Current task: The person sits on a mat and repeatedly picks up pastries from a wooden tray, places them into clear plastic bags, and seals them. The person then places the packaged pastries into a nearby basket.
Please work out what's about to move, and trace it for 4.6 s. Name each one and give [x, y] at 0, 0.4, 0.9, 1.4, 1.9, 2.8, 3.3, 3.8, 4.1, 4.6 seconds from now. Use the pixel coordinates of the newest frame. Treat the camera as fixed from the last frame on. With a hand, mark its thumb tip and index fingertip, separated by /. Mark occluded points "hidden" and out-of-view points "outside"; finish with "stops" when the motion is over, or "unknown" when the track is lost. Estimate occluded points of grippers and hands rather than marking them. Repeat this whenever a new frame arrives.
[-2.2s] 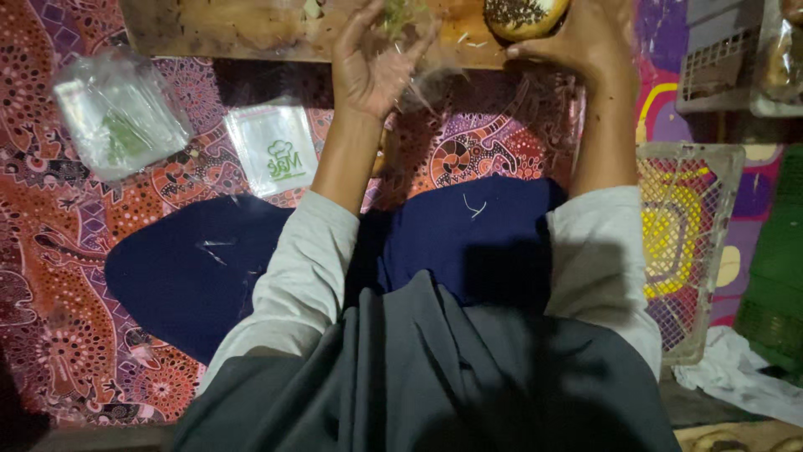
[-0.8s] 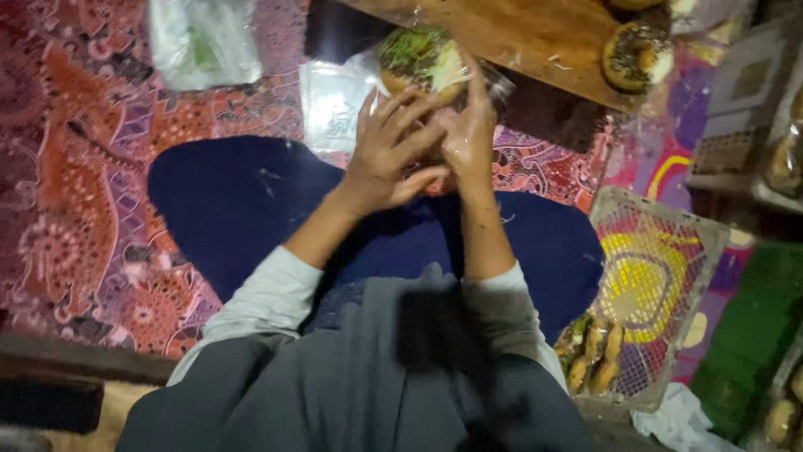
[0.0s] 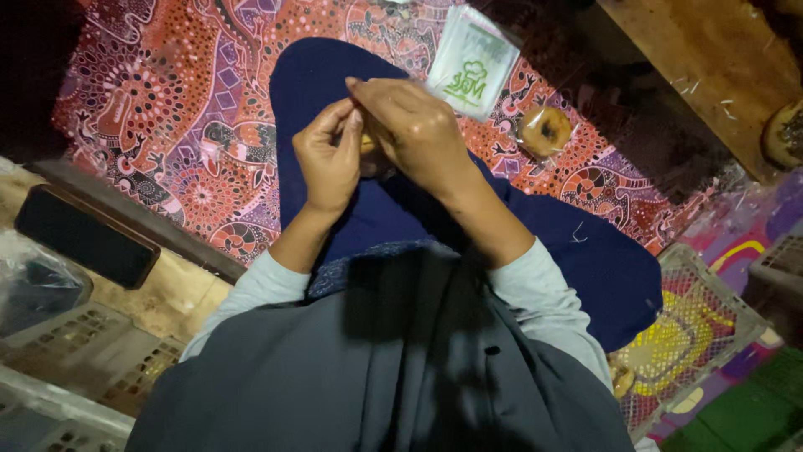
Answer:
donut with chocolate sprinkles and cheese: [369, 147] [381, 120] [386, 147] [386, 108] [569, 84] [581, 127] stops
clear plastic bag with green logo: [370, 148] [383, 100] [388, 136] [388, 110] [562, 84] [578, 132] stops
donut with chocolate sprinkles and cheese: [787, 134] [787, 134] [787, 134] [787, 134] [787, 134] [787, 134] [776, 139] [769, 142] [769, 151] [647, 70]
clear plastic bag with green logo: hidden hidden hidden hidden [491, 70] [483, 58] [592, 42] [657, 70] [640, 45] [644, 67]
left hand: [357, 110]/[362, 99] [360, 101]/[366, 88] [349, 91]/[368, 94] [344, 121]/[341, 137] [497, 52]/[487, 47] [476, 32]/outside [589, 63]/[600, 11] [655, 5]/outside outside [612, 48]/[634, 38]
right hand: [370, 113]/[361, 85] [458, 105]/[455, 79] [422, 96]/[396, 96] [404, 105]/[424, 128] [580, 87]/[597, 78] [505, 54]/[510, 47] [548, 77]/[603, 31] [759, 164]/outside [737, 182]/outside [628, 102]/[715, 70]

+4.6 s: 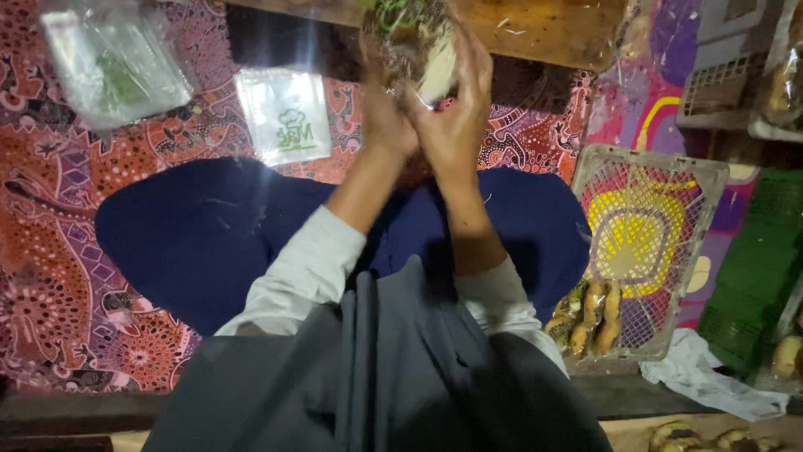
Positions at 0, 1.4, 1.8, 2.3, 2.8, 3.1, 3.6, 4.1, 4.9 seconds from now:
donut with chocolate sprinkles and cheese: [412, 45] [225, 257] [223, 246] [247, 226] [238, 195] [242, 191] [322, 146] [375, 136] [414, 132]
clear plastic bag with green logo: [408, 44] [221, 244] [224, 222] [244, 214] [239, 196] [242, 191] [325, 148] [376, 139] [414, 132]
left hand: [370, 43]/[396, 17] [197, 223]/[199, 211] [188, 231]/[185, 218] [169, 205]/[207, 192] [207, 216]/[217, 235] [229, 216]/[233, 231] [290, 173]/[287, 191] [343, 162]/[337, 175] [388, 168]/[378, 176]
right hand: [412, 80]/[453, 21] [206, 234]/[181, 224] [294, 177]/[285, 150] [268, 188]/[254, 186] [271, 173]/[294, 185] [324, 151]/[332, 138] [472, 91]/[473, 98] [481, 81]/[476, 102] [468, 82]/[465, 103]

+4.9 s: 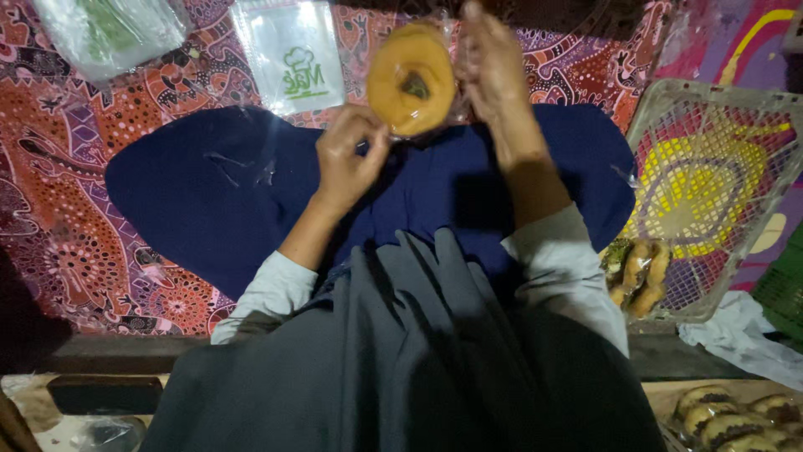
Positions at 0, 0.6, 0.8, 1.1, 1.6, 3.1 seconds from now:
donut with chocolate sprinkles and cheese: [425, 56] [425, 56] [425, 56] [425, 56] hidden [688, 196]
clear plastic bag with green logo: [421, 59] [421, 59] hidden hidden hidden [689, 196]
donut with chocolate sprinkles and cheese: [410, 83] [382, 65] [408, 57] [394, 55] [412, 60] [685, 195]
clear plastic bag with green logo: [412, 83] [384, 69] [409, 62] [399, 58] [413, 62] [685, 195]
left hand: [386, 128]/[375, 139] [355, 107]/[349, 117] [382, 87]/[374, 93] [366, 91]/[358, 104] [381, 86]/[370, 88] [305, 80]/[292, 53]
right hand: [477, 12]/[475, 39] [484, 19]/[490, 6] [498, 23]/outside [455, 49]/[456, 29] [479, 31]/[482, 45] [663, 199]/[725, 186]

